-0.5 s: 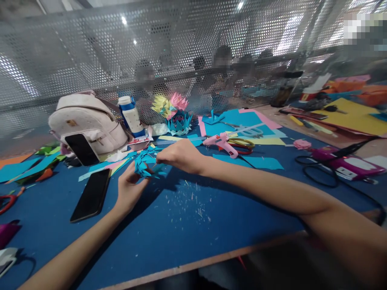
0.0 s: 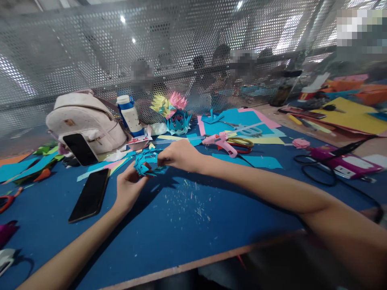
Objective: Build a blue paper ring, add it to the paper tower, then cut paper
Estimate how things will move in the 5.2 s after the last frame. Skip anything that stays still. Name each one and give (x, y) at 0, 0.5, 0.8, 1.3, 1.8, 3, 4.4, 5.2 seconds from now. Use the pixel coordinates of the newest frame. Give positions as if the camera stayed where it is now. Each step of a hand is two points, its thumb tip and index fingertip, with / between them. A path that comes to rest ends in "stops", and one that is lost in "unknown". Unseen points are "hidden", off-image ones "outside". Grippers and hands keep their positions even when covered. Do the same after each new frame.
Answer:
blue spiky paper ring: (149, 163) (150, 160) (150, 160) (150, 160) (151, 161) (159, 175) (182, 199) (183, 198)
yellow folded paper piece: hidden (161, 167) (161, 167) (160, 167) (160, 169) (168, 168) (170, 181) (171, 182)
left hand: (152, 173)/(151, 171) (151, 169)/(149, 167) (151, 168)/(149, 168) (151, 168)/(149, 166) (151, 168)/(148, 166) (150, 180)/(153, 185) (169, 205)/(167, 210) (171, 206)/(168, 213)
right hand: (161, 162)/(161, 165) (160, 166)/(157, 168) (158, 167)/(156, 168) (159, 167)/(157, 170) (159, 168)/(157, 170) (164, 172)/(174, 182) (169, 188)/(186, 186) (168, 187)/(175, 183)

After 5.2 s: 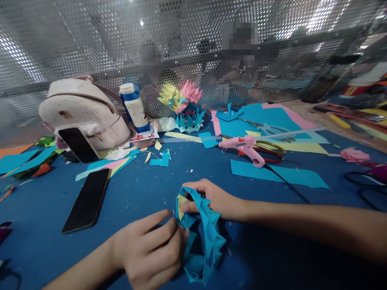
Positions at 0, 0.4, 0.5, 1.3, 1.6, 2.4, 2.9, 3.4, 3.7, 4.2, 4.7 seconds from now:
blue spiky paper ring: (200, 234) (203, 234) (202, 234) (196, 229) (196, 229) (204, 239) (205, 239) (205, 240) (206, 242) stops
yellow folded paper piece: (183, 205) (182, 205) (182, 205) (179, 203) (179, 202) (186, 212) stops
left hand: (183, 243)/(178, 249) (177, 249)/(187, 236) (175, 248)/(186, 235) (173, 241)/(181, 230) (174, 239)/(181, 230) (182, 249)/(185, 242) (181, 249)/(185, 244) (182, 251)/(187, 245) (180, 255)/(187, 245) (181, 245)/(188, 238) (180, 250)/(189, 240)
right hand: (180, 220)/(188, 208) (178, 215)/(188, 209) (179, 215)/(188, 210) (186, 204)/(189, 194) (187, 202)/(191, 196) (181, 211)/(183, 203) (181, 214)/(186, 204) (180, 209)/(181, 203) (181, 211)/(183, 206) (181, 217)/(185, 211) (182, 218)/(186, 213)

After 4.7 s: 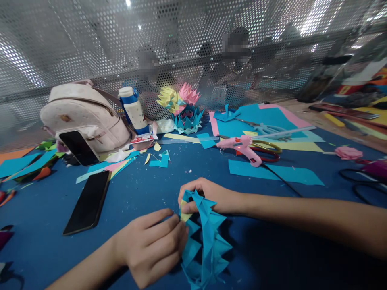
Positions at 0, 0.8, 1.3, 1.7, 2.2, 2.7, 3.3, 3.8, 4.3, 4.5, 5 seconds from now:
blue spiky paper ring: (204, 238) (205, 239) (206, 240) (203, 231) (202, 229) (206, 232) (206, 234) (205, 234) (206, 235) (207, 236) (207, 240)
yellow folded paper piece: (185, 211) (185, 209) (186, 207) (185, 201) (186, 209) (191, 212) hidden hidden hidden hidden hidden
left hand: (178, 247)/(187, 238) (177, 248)/(188, 237) (180, 245)/(190, 234) (177, 231)/(184, 223) (176, 208)/(179, 207) (181, 226)/(191, 217) (181, 235)/(194, 224) (177, 239)/(195, 224) (177, 239)/(194, 227) stops
right hand: (180, 216)/(185, 211) (181, 220)/(187, 214) (183, 222)/(185, 215) (181, 217)/(185, 212) (182, 204)/(183, 203) (177, 204)/(182, 207) (179, 205)/(180, 208) (179, 205)/(184, 209) (182, 208)/(184, 210) (181, 207)/(186, 211) (180, 210)/(193, 212)

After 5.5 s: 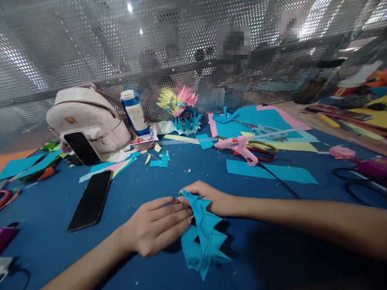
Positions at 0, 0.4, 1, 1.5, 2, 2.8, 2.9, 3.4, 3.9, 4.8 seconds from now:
blue spiky paper ring: (203, 234) (203, 237) (206, 228) (204, 226) (199, 219) (183, 213) (174, 200) (148, 163) (148, 163) (162, 174)
left hand: (178, 234)/(190, 223) (180, 233)/(192, 224) (179, 234)/(194, 228) (179, 224)/(194, 218) (174, 220)/(190, 214) (169, 216)/(181, 214) (166, 209)/(175, 211) (154, 178)/(156, 179) (154, 180)/(155, 178) (163, 181)/(165, 186)
right hand: (177, 204)/(191, 208) (177, 207)/(184, 213) (174, 202)/(188, 210) (175, 204)/(192, 207) (181, 203)/(167, 191) unknown

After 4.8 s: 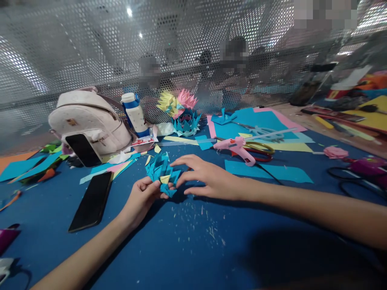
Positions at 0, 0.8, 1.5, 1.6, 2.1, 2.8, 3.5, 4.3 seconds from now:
blue spiky paper ring: (163, 174) (169, 177) (183, 182) (182, 181) (183, 182) (183, 182) (184, 180) (153, 165)
yellow folded paper piece: (165, 179) (169, 174) (186, 190) (184, 188) (184, 188) (184, 188) (183, 193) hidden
left hand: (164, 181)/(165, 185) (170, 193)/(172, 178) (176, 197)/(177, 197) (176, 196)/(178, 196) (175, 196)/(178, 193) (175, 196)/(178, 193) (175, 194)/(176, 199) (142, 159)/(138, 158)
right hand: (185, 192)/(178, 188) (182, 187)/(182, 188) (180, 207)/(181, 201) (179, 196)/(185, 204) (181, 192)/(192, 202) (183, 193)/(193, 201) (181, 196)/(188, 204) (188, 201)/(181, 205)

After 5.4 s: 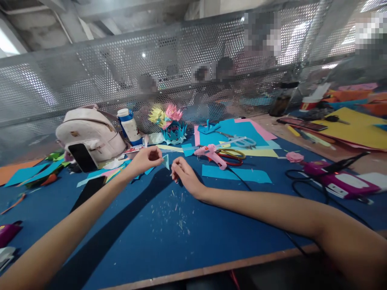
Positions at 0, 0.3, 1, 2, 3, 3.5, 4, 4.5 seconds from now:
blue spiky paper ring: (129, 167) (129, 167) (129, 167) (129, 167) (134, 158) (154, 166) (155, 169) (161, 164)
light blue folded paper piece: (166, 161) (167, 166) (164, 176) (160, 174) (160, 172) (160, 175) hidden hidden
left hand: (164, 160)/(161, 159) (167, 167)/(164, 167) (163, 176)/(164, 173) (161, 174)/(158, 178) (135, 161)/(135, 158) (153, 173)/(153, 168) (154, 175)/(154, 170) (150, 168)/(156, 163)
right hand: (171, 164)/(172, 169) (169, 163)/(170, 168) (163, 169)/(165, 174) (159, 178)/(164, 181) (165, 168)/(164, 162) (161, 172)/(160, 170) (164, 168)/(166, 172) (175, 166)/(175, 166)

